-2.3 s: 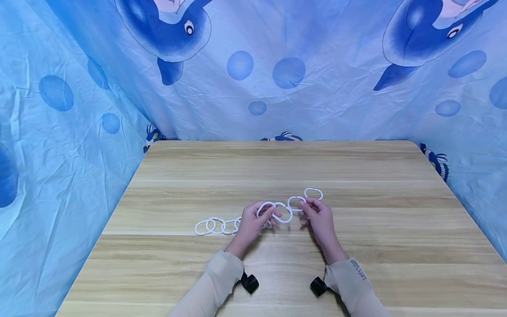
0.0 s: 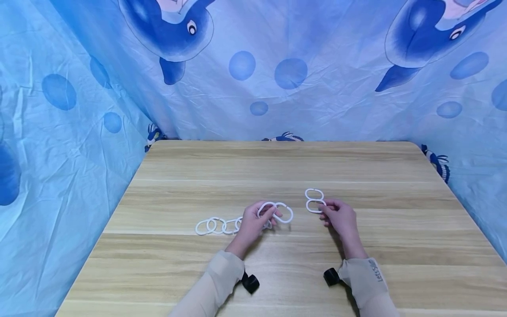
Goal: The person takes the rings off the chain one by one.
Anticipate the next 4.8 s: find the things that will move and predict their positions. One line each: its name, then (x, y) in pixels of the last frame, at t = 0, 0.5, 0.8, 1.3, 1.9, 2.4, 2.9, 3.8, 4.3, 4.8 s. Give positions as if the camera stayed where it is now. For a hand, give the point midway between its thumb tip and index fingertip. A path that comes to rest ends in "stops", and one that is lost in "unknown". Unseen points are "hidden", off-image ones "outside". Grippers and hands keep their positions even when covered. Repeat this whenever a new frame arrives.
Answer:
white plastic ring: (283, 213) (283, 213) (283, 213) (284, 213) (283, 213) (284, 213) (284, 213) (287, 210) (290, 208) (294, 207)
white plastic ring: (267, 210) (267, 209) (267, 209) (268, 210) (268, 210) (268, 210) (268, 210) (270, 211) (273, 211) (279, 212)
right hand: (317, 206) (319, 208) (319, 210) (319, 211) (320, 208) (309, 205) (287, 218) (292, 211) (296, 208) (298, 205)

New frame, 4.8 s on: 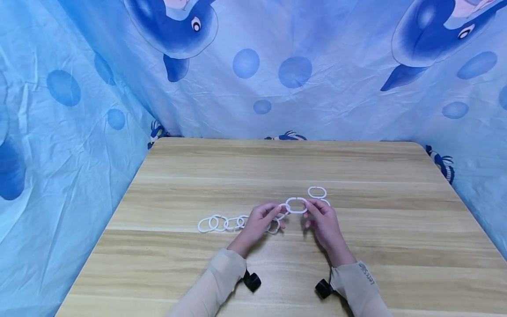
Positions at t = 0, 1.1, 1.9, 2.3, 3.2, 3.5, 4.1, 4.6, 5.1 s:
right hand: (301, 204) (305, 202) (305, 201) (306, 201) (301, 207) (298, 209) (295, 211) stops

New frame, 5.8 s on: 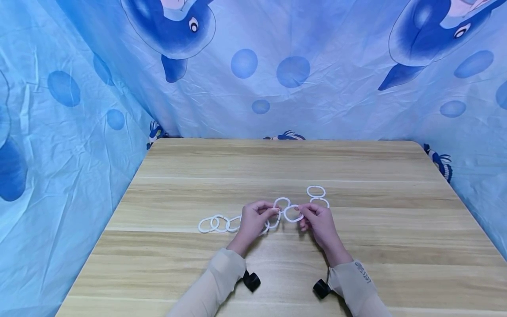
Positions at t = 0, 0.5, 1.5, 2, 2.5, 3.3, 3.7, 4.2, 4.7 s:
white plastic ring: (294, 213) (295, 212) (304, 208) (312, 207) (316, 210) (316, 213) (318, 214) stops
right hand: (294, 210) (297, 209) (306, 205) (314, 204) (318, 206) (319, 211) (322, 214) (324, 217) (324, 218)

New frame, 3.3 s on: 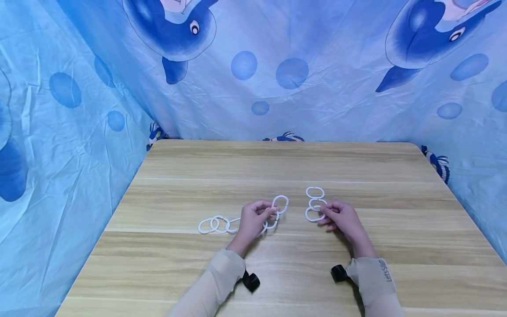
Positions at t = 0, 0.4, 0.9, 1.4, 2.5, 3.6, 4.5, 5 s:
right hand: (318, 212) (321, 215) (323, 217) (323, 218) (323, 219) (325, 218) (301, 212) (289, 214)

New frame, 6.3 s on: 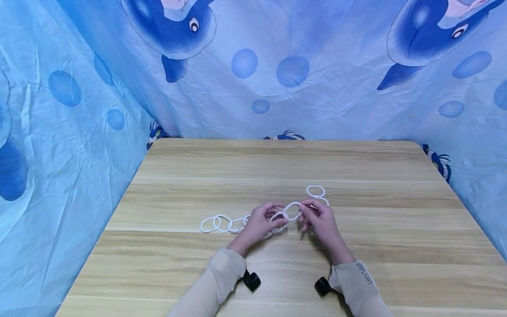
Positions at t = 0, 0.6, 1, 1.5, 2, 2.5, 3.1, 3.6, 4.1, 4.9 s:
white plastic ring chain: (243, 223) (244, 223) (247, 221) (256, 224) stops
white plastic ring: (293, 211) (297, 207) (300, 205) (303, 203) (304, 203) (303, 202) (300, 201) (299, 201) (299, 201) (295, 203)
right hand: (296, 207) (301, 204) (305, 202) (308, 200) (307, 199) (306, 200) (303, 202) (302, 204) (301, 205) (297, 207)

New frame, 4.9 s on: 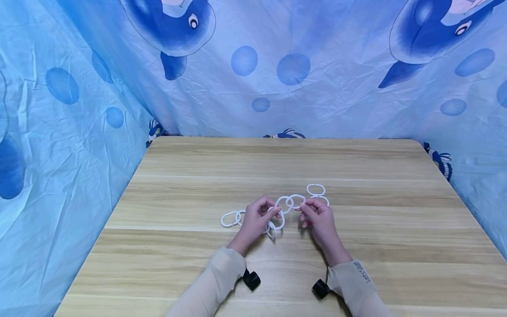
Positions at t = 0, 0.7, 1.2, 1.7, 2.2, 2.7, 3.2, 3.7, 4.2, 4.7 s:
white plastic ring: (295, 202) (294, 203) (295, 201) (295, 200) (298, 198) (304, 194) (324, 188) (334, 188) stops
right hand: (297, 206) (297, 206) (298, 206) (298, 206) (302, 203) (309, 200) (329, 193) (338, 191) stops

